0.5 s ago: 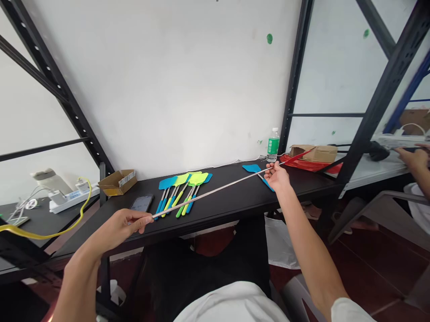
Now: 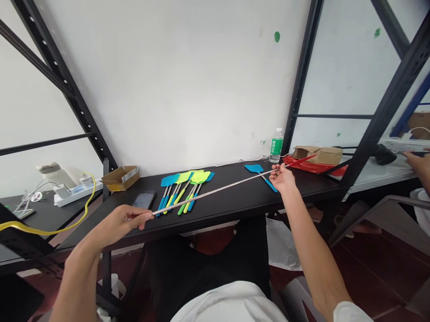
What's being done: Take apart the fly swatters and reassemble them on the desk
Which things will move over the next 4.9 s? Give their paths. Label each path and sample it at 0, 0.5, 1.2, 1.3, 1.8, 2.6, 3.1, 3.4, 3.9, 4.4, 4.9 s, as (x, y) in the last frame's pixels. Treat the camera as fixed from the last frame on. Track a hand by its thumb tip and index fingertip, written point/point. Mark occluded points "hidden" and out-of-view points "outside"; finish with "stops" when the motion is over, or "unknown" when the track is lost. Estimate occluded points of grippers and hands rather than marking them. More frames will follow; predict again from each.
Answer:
red telescopic fly swatter: (225, 187) (214, 189) (226, 190) (226, 190) (224, 194) (225, 181) (217, 192) (221, 194) (205, 195) (214, 195) (216, 195)
right hand: (281, 163)/(278, 166) (264, 169)/(264, 176) (263, 174)/(264, 176) (263, 174)/(264, 176) (262, 174)/(264, 177) (271, 166)/(269, 167) (329, 174)/(318, 166) (308, 169)/(306, 166) (298, 168)/(299, 167) (306, 166)/(306, 167) (301, 167)/(302, 169)

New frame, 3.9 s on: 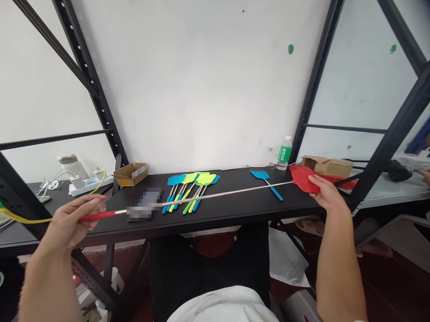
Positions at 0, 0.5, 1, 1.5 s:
red telescopic fly swatter: (212, 196) (220, 197) (222, 197) (214, 185)
left hand: (100, 201)/(105, 198) (125, 212)/(127, 212) (135, 212)/(136, 213) (134, 203)/(131, 202)
right hand: (307, 177)/(307, 176) (315, 175)/(315, 177) (309, 177)/(310, 179) (283, 169)/(283, 170)

